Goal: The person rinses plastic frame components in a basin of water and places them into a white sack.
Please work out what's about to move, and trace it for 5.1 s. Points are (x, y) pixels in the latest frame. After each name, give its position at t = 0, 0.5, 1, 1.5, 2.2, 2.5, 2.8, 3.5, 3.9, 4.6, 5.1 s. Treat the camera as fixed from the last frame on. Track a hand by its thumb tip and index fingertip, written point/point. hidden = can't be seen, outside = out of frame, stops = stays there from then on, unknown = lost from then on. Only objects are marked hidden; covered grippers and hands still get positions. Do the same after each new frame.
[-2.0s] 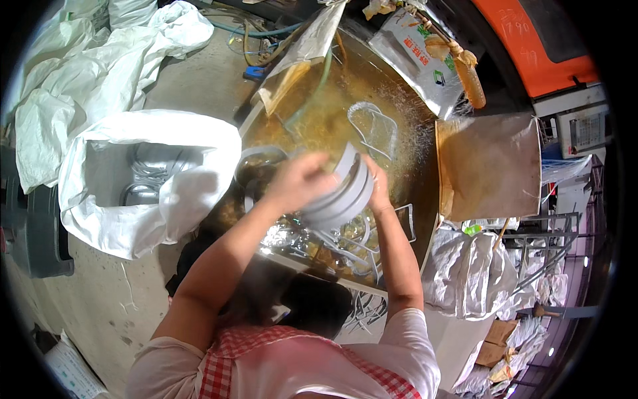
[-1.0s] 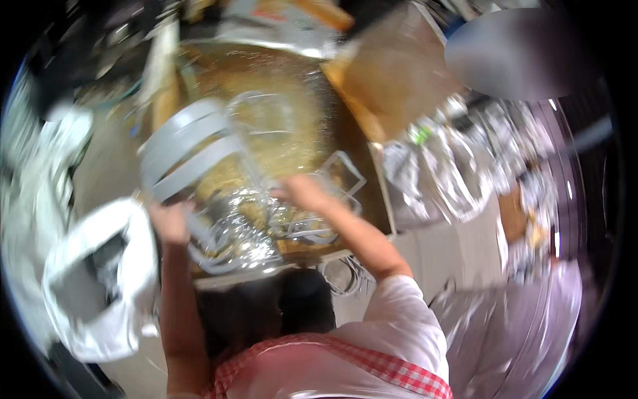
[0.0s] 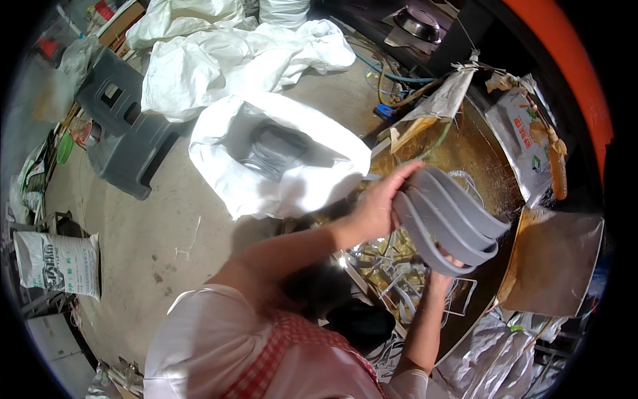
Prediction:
stack of grey plastic frames: (447, 219) (293, 134) (287, 150) (259, 189) (252, 185) (262, 190) (279, 173) stops
stack of grey plastic frames: hidden hidden hidden (369, 207) (369, 207) (369, 207) (367, 210) (362, 231) (404, 219) (413, 224) (407, 233)
white woven sack: (277, 157) (271, 169) (275, 159) (264, 167) (253, 164) stops
left hand: (414, 214)/(418, 164) (263, 122)/(258, 89) (263, 136)/(286, 124) (259, 181)/(261, 184) (255, 178)/(259, 172) (258, 186)/(260, 177) (261, 179)/(256, 177) (411, 277)/(415, 273) (416, 235)/(408, 233) (417, 220)/(411, 203) (404, 221)/(406, 206)
right hand: (447, 241)/(453, 234) (317, 198)/(311, 180) (322, 203)/(315, 191) (300, 213)/(290, 205) (402, 278)/(404, 272) (392, 220)/(408, 196) (372, 201)/(386, 178) (376, 239)/(379, 238) (409, 245)/(415, 235) (399, 259)/(421, 243) (451, 262)/(450, 266)

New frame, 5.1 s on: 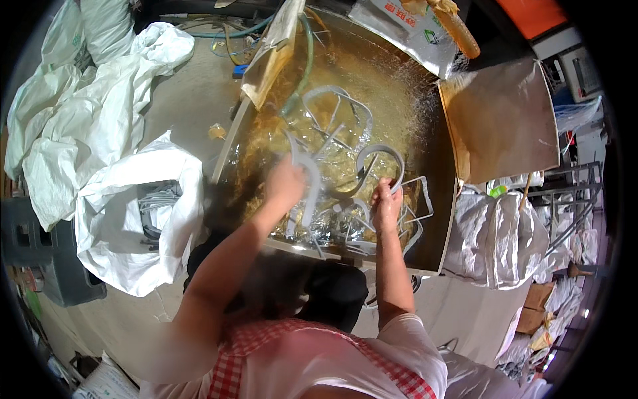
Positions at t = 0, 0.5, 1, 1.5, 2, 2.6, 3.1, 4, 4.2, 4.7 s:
stack of grey plastic frames: (307, 185) (309, 166) (292, 160) (276, 144) (271, 147) (265, 145) (265, 142) (318, 186) (312, 181) (325, 171)
left hand: (301, 172)/(296, 155) (308, 165)/(310, 165) (299, 175)/(289, 176) (288, 165)/(284, 149) (289, 173)/(279, 155) (287, 173)/(277, 156) (290, 179)/(279, 159) (314, 168)/(324, 166) (300, 161)/(300, 158) (327, 189)/(328, 176)
right hand: (382, 179)/(385, 184) (335, 189)/(339, 188) (359, 163)/(357, 167) (345, 141)/(342, 142) (347, 129)/(334, 129) (319, 117)/(307, 125) (292, 114)/(289, 119) (324, 230)/(323, 225) (386, 201)/(398, 191) (358, 169)/(360, 163)

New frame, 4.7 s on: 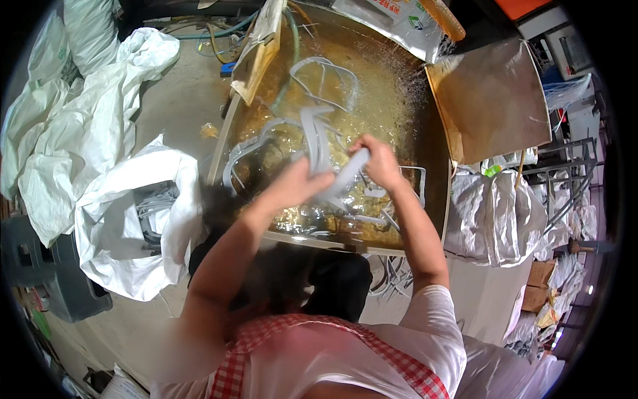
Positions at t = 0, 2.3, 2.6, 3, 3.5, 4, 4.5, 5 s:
stack of grey plastic frames: (324, 160) (275, 160) (293, 166) (317, 181) (322, 179) (331, 131) (308, 119) (295, 145)
thin grey plastic sprues: hidden hidden hidden hidden hidden (348, 211) (346, 207) (352, 169)
left hand: (327, 178)/(327, 165) (298, 155)/(301, 146) (324, 174)/(321, 160) (342, 218)/(357, 195) (326, 170)/(323, 161) (309, 159)/(282, 130) (292, 152)/(278, 131) (287, 170)/(283, 167)
right hand: (356, 157)/(357, 151) (352, 180)/(351, 176) (342, 182)/(348, 167) (349, 149)/(347, 127) (334, 149)/(326, 137) (357, 141)/(357, 131) (352, 197)/(326, 173) (352, 172)/(350, 163)

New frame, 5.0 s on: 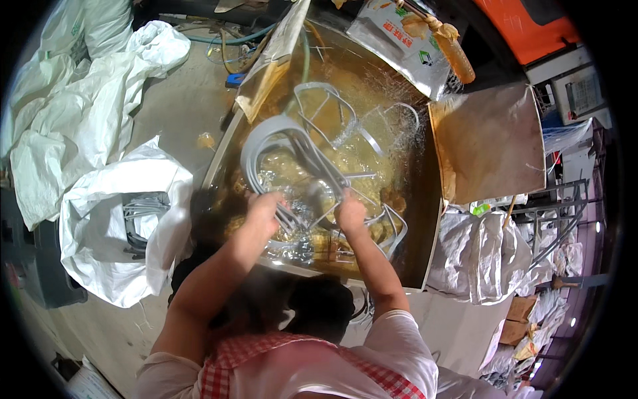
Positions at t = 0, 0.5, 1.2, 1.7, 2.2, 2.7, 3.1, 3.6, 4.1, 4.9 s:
stack of grey plastic frames: (291, 170) (290, 183) (285, 205) (293, 198) (310, 180) (334, 136) (117, 231) (159, 210) (168, 222) (151, 210)
white woven sack: (127, 222) (127, 222) (127, 222) (127, 222) (127, 222) (127, 222) (127, 222) (130, 222) (131, 200) (134, 218)
single grey plastic frame: (389, 128) (389, 128) (395, 133) (381, 145) (386, 164) stops
left hand: (280, 196)/(277, 192) (280, 211)/(281, 212) (273, 226)/(272, 226) (284, 213)/(285, 213) (301, 209)/(280, 198) (291, 177)/(258, 134) (102, 258)/(79, 224) (155, 185)/(156, 178) (163, 182)/(162, 173) (312, 228)/(315, 219)
right hand: (344, 202)/(343, 193) (344, 187)/(348, 173) (396, 157)/(401, 157) (367, 187)/(365, 184) (345, 195)/(348, 176) (342, 159)/(345, 145) (181, 174)/(187, 136) (177, 166)/(184, 163) (186, 181)/(186, 169) (317, 248)/(316, 229)

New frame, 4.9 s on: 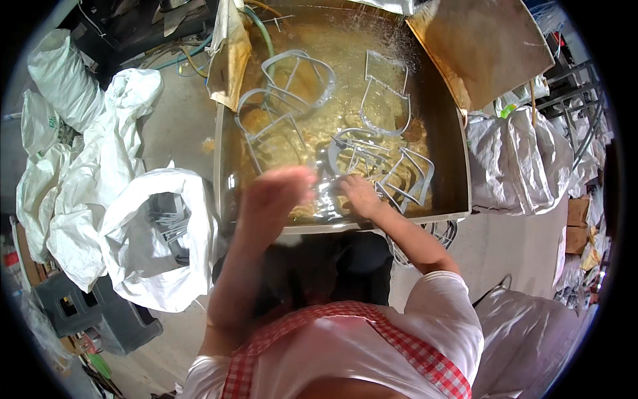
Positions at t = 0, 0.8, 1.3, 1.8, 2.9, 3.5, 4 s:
stack of grey plastic frames: (374, 168) (374, 180) (372, 167) (337, 148) (326, 175) (316, 156) (299, 170)
left hand: (300, 184)/(304, 173) (320, 173)/(319, 165) (325, 176)/(324, 164) (314, 140)/(323, 136) (334, 189)/(321, 165) (301, 185)/(295, 165) (270, 202)/(265, 187)
right hand: (345, 202)/(336, 183) (345, 206)/(345, 198) (351, 192)/(349, 187) (337, 184)/(332, 161) (341, 163)/(331, 157) (387, 158)/(359, 168) (413, 129)/(396, 124)

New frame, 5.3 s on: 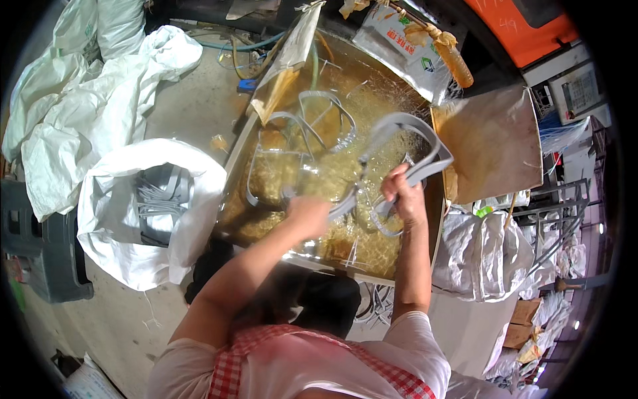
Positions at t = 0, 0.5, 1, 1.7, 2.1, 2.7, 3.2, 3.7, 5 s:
stack of grey plastic frames: (374, 175) (356, 187) (335, 199) (328, 194) (337, 212) (374, 154) (353, 162) (329, 144) (318, 217)
thin grey plastic sprues: hidden hidden hidden hidden hidden (351, 241) (348, 257) (369, 242) (388, 232)
left hand: (320, 224)/(323, 215) (338, 188)/(333, 181) (331, 199)/(350, 180) (346, 197)/(355, 184) (349, 248)/(366, 236) (348, 200)/(314, 138) (322, 176)/(315, 158) (307, 163)/(303, 145) (316, 253)/(321, 229)
right hand: (397, 173)/(392, 176) (358, 226)/(362, 218) (328, 214)/(321, 197) (321, 233)/(354, 188) (357, 196)/(368, 157) (373, 164)/(375, 161) (361, 185)/(364, 179) (380, 215)/(354, 192) (384, 232)/(382, 228)

